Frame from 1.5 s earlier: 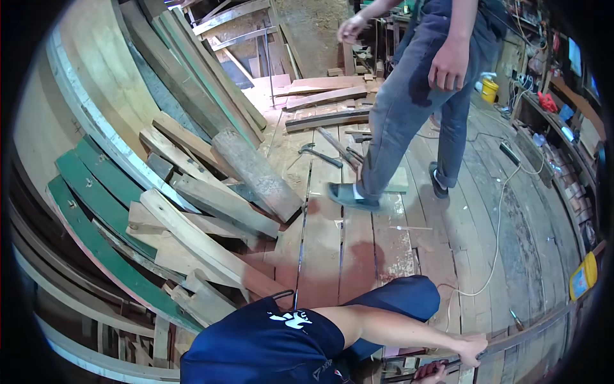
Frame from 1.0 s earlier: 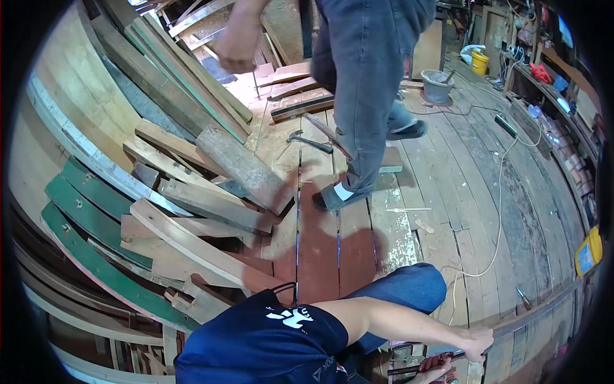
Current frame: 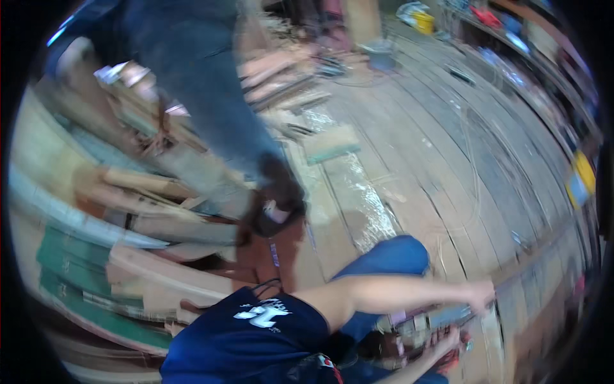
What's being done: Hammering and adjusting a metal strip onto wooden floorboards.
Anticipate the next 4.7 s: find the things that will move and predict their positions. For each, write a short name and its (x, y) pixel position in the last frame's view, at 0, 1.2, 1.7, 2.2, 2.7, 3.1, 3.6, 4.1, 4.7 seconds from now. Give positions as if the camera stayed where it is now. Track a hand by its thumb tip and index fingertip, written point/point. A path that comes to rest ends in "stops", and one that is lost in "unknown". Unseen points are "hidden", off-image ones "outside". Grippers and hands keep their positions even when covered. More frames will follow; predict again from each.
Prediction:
steel claw hammer: hidden (446, 332) (445, 332) (443, 330) (440, 332) (446, 341) (447, 343) (445, 340) (465, 333)
long dark gray strip: (528, 271) (488, 296) (491, 294) (488, 296) stops
left hand: (482, 323)/(479, 314) (471, 306)/(469, 294) (470, 312)/(469, 303) (469, 312)/(468, 301) (468, 313)/(467, 303) (500, 295)/(490, 287) (506, 290)/(497, 282) (504, 300)/(496, 293) (504, 290)/(496, 283)
right hand: (453, 330)/(447, 334) (438, 336)/(429, 343) (436, 335)/(429, 342) (434, 334)/(431, 341) (431, 335)/(428, 342) (440, 339)/(429, 344) (443, 339)/(427, 345) (439, 339)/(431, 347) (461, 337)/(454, 345)

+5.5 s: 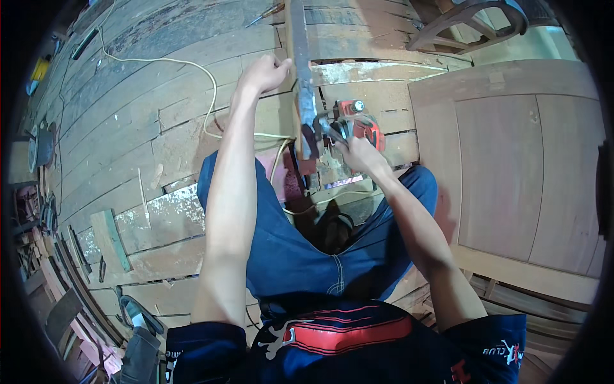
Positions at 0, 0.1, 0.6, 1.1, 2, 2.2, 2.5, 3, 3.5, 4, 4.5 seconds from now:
steel claw hammer: (336, 135) (337, 138) (337, 146) (398, 123) (392, 125) (390, 125) (382, 126) (376, 132) (343, 149) (339, 161) (347, 158)
long dark gray strip: (302, 75) (301, 76) (301, 76) (301, 76) (300, 82) (300, 83) (300, 82) (299, 75) (303, 76) (297, 40) (295, 26)
left hand: (290, 62)/(275, 69) (285, 63)/(271, 69) (285, 68)/(273, 72) (295, 146)/(302, 129) (291, 161)/(300, 143) (296, 164)/(304, 146) (295, 162)/(304, 138) (298, 156)/(303, 135) (275, 122)/(273, 119) (314, 117)/(309, 112) (321, 109)/(319, 107)
right hand: (341, 139)/(350, 144) (343, 145)/(353, 151) (340, 151)/(348, 156) (399, 120)/(394, 138) (390, 122)/(384, 136) (387, 123)/(383, 138) (377, 122)/(377, 142) (371, 124)/(373, 143) (332, 140)/(343, 151) (327, 146)/(338, 155) (329, 134)/(333, 148)

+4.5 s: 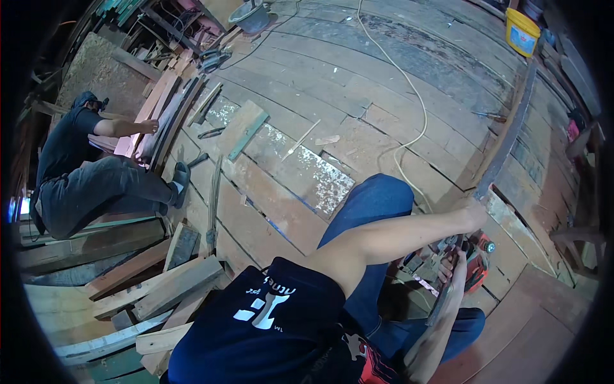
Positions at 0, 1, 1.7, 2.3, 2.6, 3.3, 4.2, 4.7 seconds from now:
steel claw hammer: (453, 274) (450, 257) stops
long dark gray strip: (506, 149) (478, 190) (480, 188) (479, 188) (479, 185) stops
left hand: (471, 225)/(471, 222) (466, 223)/(472, 214) stops

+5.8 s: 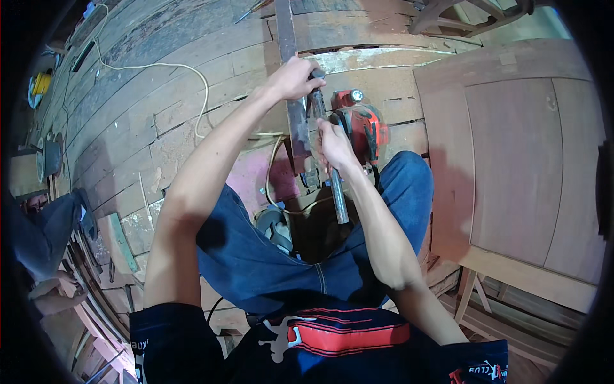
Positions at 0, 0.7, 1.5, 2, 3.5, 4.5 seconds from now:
left hand: (321, 84)/(315, 77) (321, 100)/(311, 95) (314, 97)/(306, 92) (318, 94)/(307, 87) (317, 99)/(307, 95) (314, 93)/(305, 90)

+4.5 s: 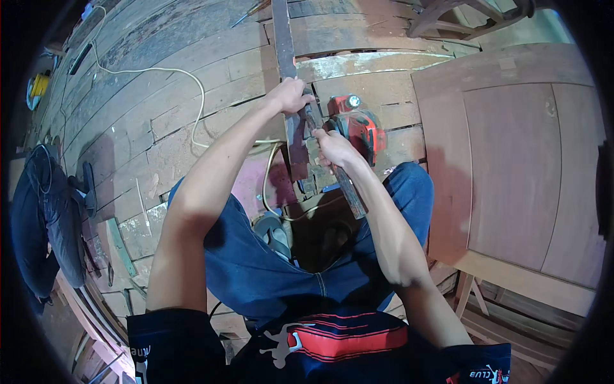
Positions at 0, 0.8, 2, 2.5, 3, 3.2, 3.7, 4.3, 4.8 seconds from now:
steel claw hammer: (326, 149) (326, 149) (327, 153) (329, 146) (326, 161) (334, 154) (358, 142) (325, 153) (324, 163)
left hand: (312, 99)/(303, 96) (311, 103)/(303, 101) (315, 102)/(311, 97) (319, 101)/(307, 97) (314, 116)/(304, 110) (324, 106)/(315, 98) (336, 96)/(322, 89) (322, 108)/(310, 99) (319, 122)/(308, 114)
right hand: (317, 132)/(320, 154) (317, 134)/(320, 155) (318, 135)/(320, 158) (317, 133)/(323, 145) (317, 150)/(322, 166) (324, 143)/(330, 160) (401, 174)/(376, 162) (341, 193)/(335, 190) (340, 205)/(335, 200)

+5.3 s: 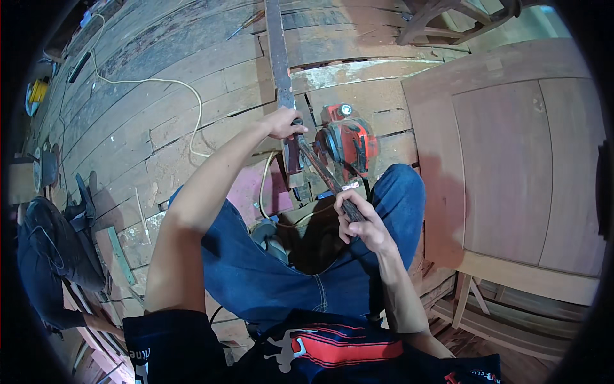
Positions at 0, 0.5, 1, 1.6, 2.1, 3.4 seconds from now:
steel claw hammer: (320, 170) (313, 167) (308, 159) (306, 152) (310, 148) (311, 159)
left hand: (307, 131)/(296, 129) (300, 120)/(294, 118) (274, 144)/(274, 146) (278, 160)/(281, 164) (279, 154)/(280, 160) (277, 144)/(278, 149)
right hand: (347, 227)/(339, 207) (316, 212)/(325, 211) (318, 185)/(323, 189) (313, 184)/(322, 185) (324, 146)/(330, 161) (327, 210)/(335, 203)

